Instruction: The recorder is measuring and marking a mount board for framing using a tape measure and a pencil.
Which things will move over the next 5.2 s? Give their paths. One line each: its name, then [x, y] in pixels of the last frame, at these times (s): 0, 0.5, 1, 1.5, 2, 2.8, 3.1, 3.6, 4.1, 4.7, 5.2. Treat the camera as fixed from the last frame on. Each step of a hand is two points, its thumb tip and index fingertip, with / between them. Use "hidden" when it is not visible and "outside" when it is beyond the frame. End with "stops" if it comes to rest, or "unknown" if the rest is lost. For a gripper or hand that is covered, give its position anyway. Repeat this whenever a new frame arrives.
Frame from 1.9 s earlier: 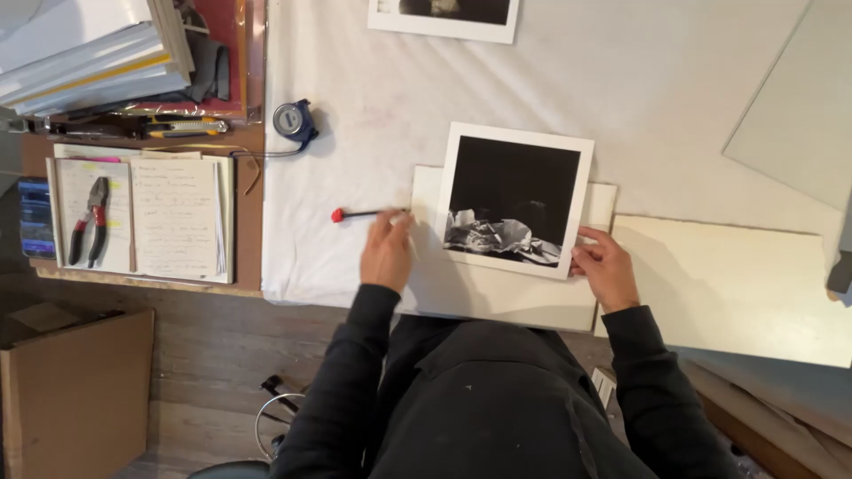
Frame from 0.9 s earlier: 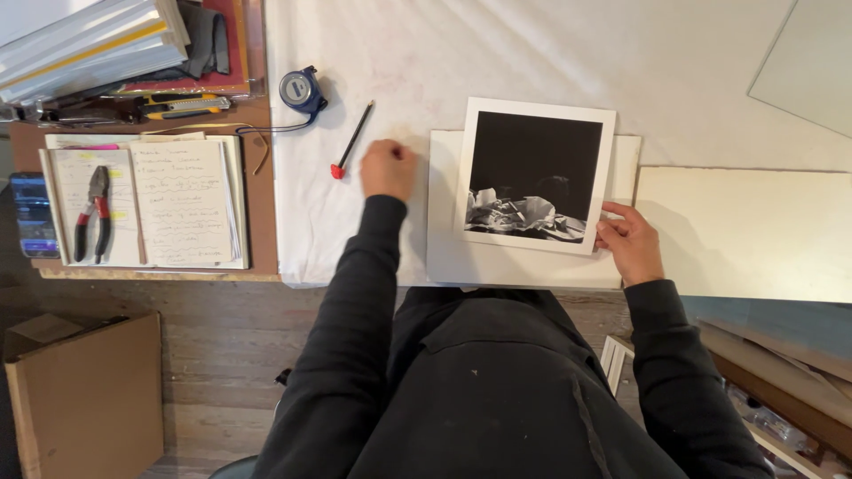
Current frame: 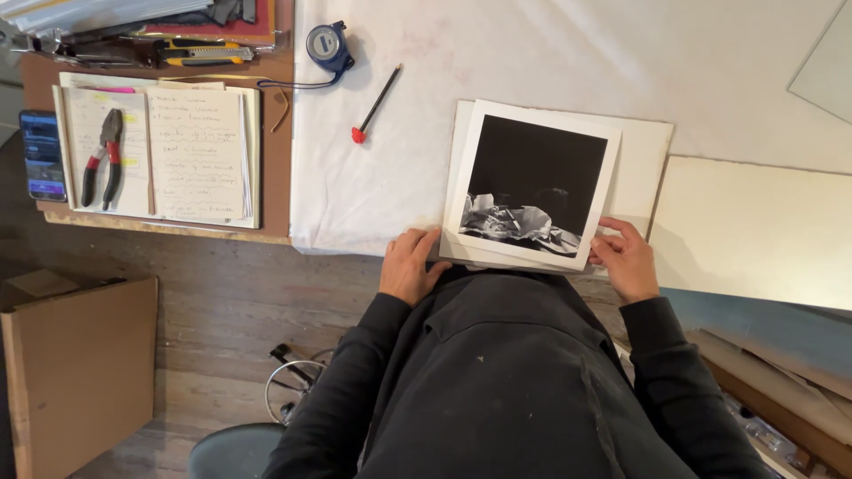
square black-and-white photo print of crumpled paper: [532, 185] [530, 193] [514, 194] [512, 193] [643, 53] outside stops
blue tape measure: [328, 47] [328, 47] [328, 47] [328, 47] [328, 47] [328, 47] [331, 41] [535, 235] [540, 226] [581, 208] [724, 139]
left hand: [446, 265]/[439, 229] [448, 263]/[440, 232] [435, 248]/[420, 221] [423, 213]/[414, 199] [535, 67]/[531, 58] [347, 74]/[319, 37] [349, 62]/[331, 18] [531, 253]/[549, 203] [524, 220]/[526, 206] [558, 202]/[556, 192] [573, 117]/[573, 108]
right hand: [595, 242]/[598, 223] [586, 252]/[587, 231] [583, 243]/[585, 219] [591, 237]/[587, 218] [712, 127]/[713, 105] [757, 66]/[764, 56] [649, 147]/[650, 139] [563, 215]/[519, 218] [507, 243]/[547, 206] [568, 220]/[578, 183] [703, 154]/[708, 131]

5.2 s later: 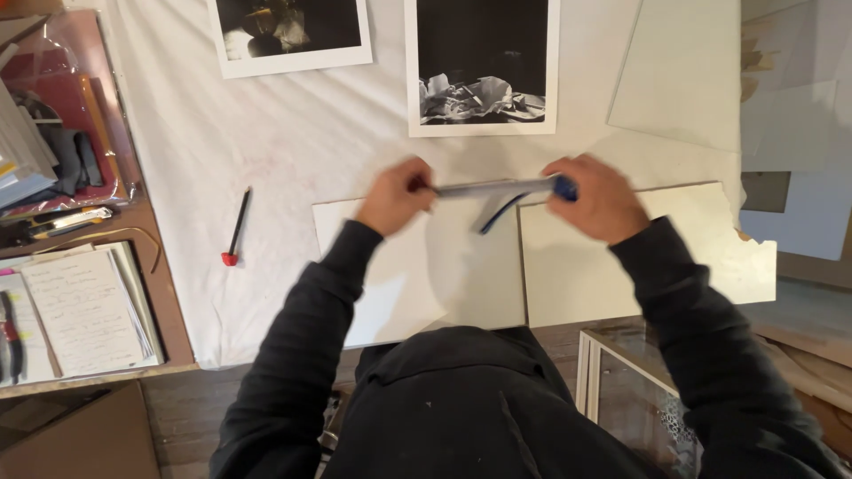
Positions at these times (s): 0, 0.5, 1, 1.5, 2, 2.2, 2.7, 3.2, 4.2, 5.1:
blue tape measure: [564, 188] [645, 153] [656, 147] [609, 142] [616, 150] [624, 143] [627, 141] [631, 139] [623, 144] [624, 141]
left hand: [429, 195]/[427, 187] [399, 161]/[391, 142] [408, 163]/[403, 146] [333, 158]/[332, 139] [346, 171]/[346, 146] [351, 163]/[349, 146] [351, 165]/[350, 143] [352, 162]/[350, 142] [346, 164]/[348, 144] [342, 164]/[345, 144]
right hand: [552, 204]/[552, 180] [625, 159]/[632, 158] [634, 155]/[642, 153] [586, 149]/[598, 147] [592, 158]/[607, 155] [599, 150]/[615, 152] [602, 149]/[620, 150] [604, 148]/[621, 152] [606, 146]/[621, 146] [608, 143]/[622, 145]

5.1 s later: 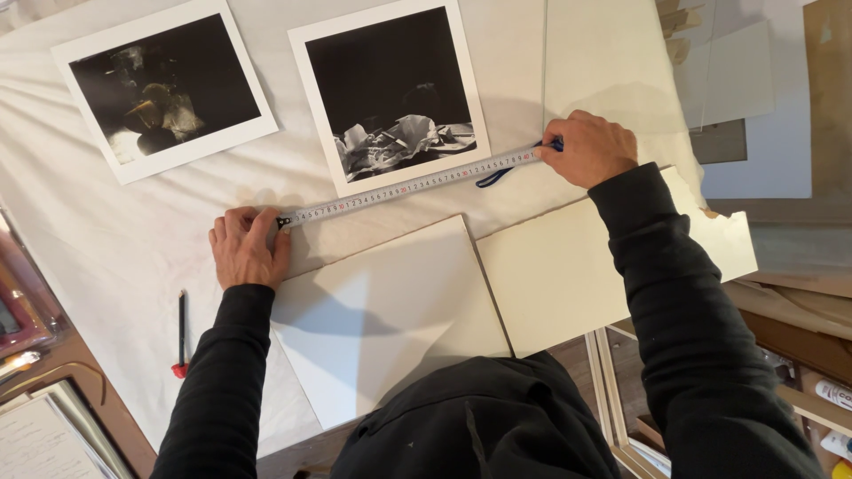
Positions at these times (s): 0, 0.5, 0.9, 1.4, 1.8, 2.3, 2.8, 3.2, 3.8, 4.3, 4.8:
blue tape measure: [555, 144] [556, 144] [555, 143] [553, 148] [552, 150] [551, 151] [546, 156] [513, 251] [561, 346] [560, 346] [562, 324]
left hand: [280, 235]/[277, 214] [282, 234]/[278, 214] [282, 234]/[279, 214] [282, 235]/[278, 215] [286, 235]/[280, 216] [286, 237]/[280, 217] [276, 239]/[268, 224] [271, 348]/[262, 335] [332, 437]/[323, 426] [328, 438]/[323, 424] [268, 404]/[261, 393]
right hand: [538, 153]/[553, 151] [538, 154]/[553, 151] [538, 154]/[554, 150] [540, 156]/[553, 151] [540, 157]/[552, 153] [538, 159]/[553, 156] [539, 159]/[557, 152] [506, 242]/[514, 238] [552, 335]/[572, 319] [551, 335]/[569, 309] [545, 331]/[558, 314]

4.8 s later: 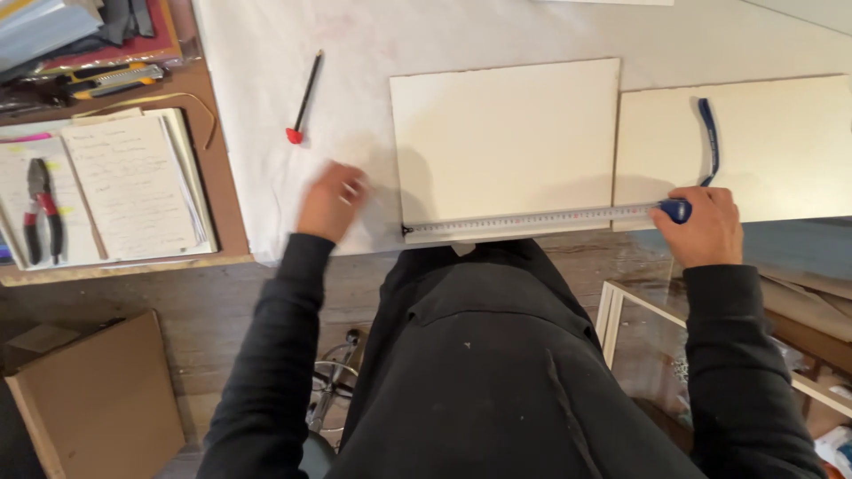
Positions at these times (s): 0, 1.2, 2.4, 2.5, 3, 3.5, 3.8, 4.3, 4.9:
blue tape measure: [676, 210] [648, 206] [645, 206] [644, 206] [669, 205] stops
black pencil with red topper: [306, 97] [293, 62] [650, 193] [650, 193] [634, 192] [584, 201] [566, 205] [562, 199] [561, 197]
left hand: [364, 191]/[361, 177] [391, 222]/[390, 215] [381, 221]/[381, 214] [381, 221]/[381, 214] [399, 221]/[400, 216] [480, 209]/[482, 206] [490, 213]/[505, 206] [493, 210]/[511, 206] [491, 211]/[512, 205]
right hand: [655, 214]/[675, 201] [309, 72]/[309, 65] [625, 202]/[636, 197] [623, 203]/[635, 197] [628, 177]/[605, 188] [569, 193]/[562, 193] [547, 202]/[540, 195] [541, 199]/[538, 199] [542, 192]/[540, 196]

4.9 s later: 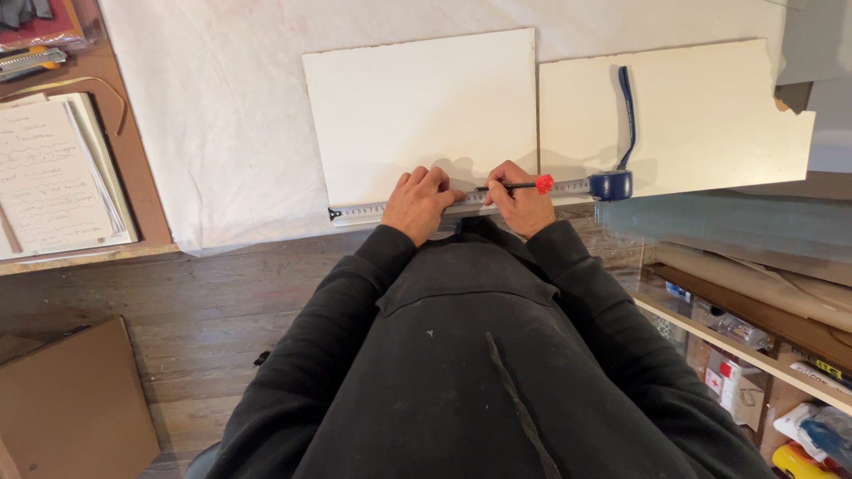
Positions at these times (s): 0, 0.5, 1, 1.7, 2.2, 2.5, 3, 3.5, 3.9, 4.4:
blue tape measure: [611, 185] [611, 185] [612, 186] [609, 186] [598, 184] [604, 177] [605, 66] [654, 85] [657, 105] [623, 57]
black pencil with red topper: [513, 186] [514, 187] [514, 186] [536, 181] [595, 187] [603, 175] [604, 62] [695, 77] [687, 100] [621, 55]
left hand: [443, 204]/[463, 197] [443, 204]/[463, 197] [444, 202]/[463, 197] [443, 201]/[461, 196] [444, 200]/[460, 198] [414, 191]/[427, 181] [295, 119]/[290, 98] [224, 158]/[214, 144] [223, 186]/[204, 172] [287, 122]/[283, 94]
right hand: [492, 182]/[491, 186] [492, 182]/[491, 186] [492, 182]/[491, 187] [512, 170]/[505, 168] [573, 185]/[591, 164] [584, 173]/[597, 167] [582, 70]/[599, 65] [662, 75]/[684, 76] [662, 106]/[676, 105] [605, 66]/[618, 64]

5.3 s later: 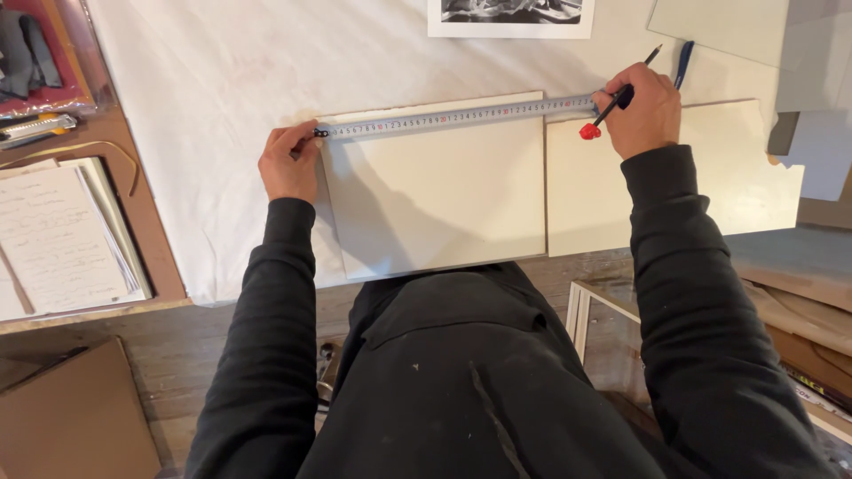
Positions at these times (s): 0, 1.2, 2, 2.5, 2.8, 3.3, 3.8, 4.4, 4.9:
blue tape measure: [623, 96] [618, 104] [616, 105] [615, 105] [614, 106] [615, 105] [613, 100] [611, 90] [609, 118]
black pencil with red topper: [622, 94] [517, 124] [515, 121] [514, 122] [515, 119] [515, 118] [550, 133] [526, 189] [526, 189]
left hand: [317, 142]/[314, 122] [316, 142]/[316, 122] [315, 143]/[315, 123] [315, 144]/[315, 125] [315, 145]/[314, 124] [314, 144]/[314, 125] [314, 144]/[313, 124] [309, 136]/[312, 111] outside
right hand: [597, 97]/[616, 92] [497, 119]/[494, 123] [495, 113]/[492, 119] [495, 112]/[491, 120] [495, 113]/[491, 120] [493, 111]/[491, 119] [532, 137]/[534, 158] [591, 113]/[613, 59] [580, 142]/[603, 109]

